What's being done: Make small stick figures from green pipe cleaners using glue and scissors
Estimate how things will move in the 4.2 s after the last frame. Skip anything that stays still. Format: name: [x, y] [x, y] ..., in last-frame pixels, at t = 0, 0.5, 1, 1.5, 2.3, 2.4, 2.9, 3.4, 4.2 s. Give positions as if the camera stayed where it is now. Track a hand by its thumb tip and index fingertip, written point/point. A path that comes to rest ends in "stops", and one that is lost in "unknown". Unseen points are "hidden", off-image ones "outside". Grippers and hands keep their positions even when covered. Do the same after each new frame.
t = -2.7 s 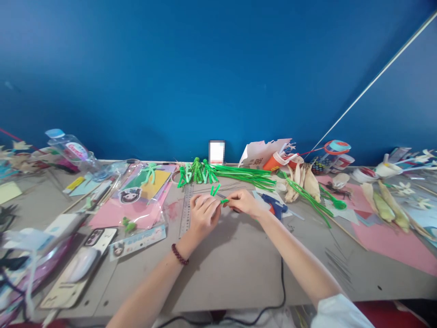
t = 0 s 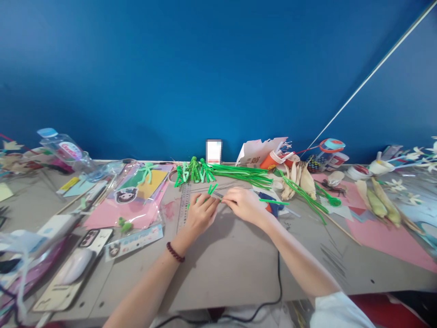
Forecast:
right hand: [224, 201]/[223, 206] [223, 199]/[221, 205] [224, 200]/[223, 205] [222, 203]/[223, 208] [221, 202]/[223, 209] [222, 201]/[224, 207] [223, 198]/[224, 206] [221, 203]/[224, 210] [226, 197]/[220, 196]

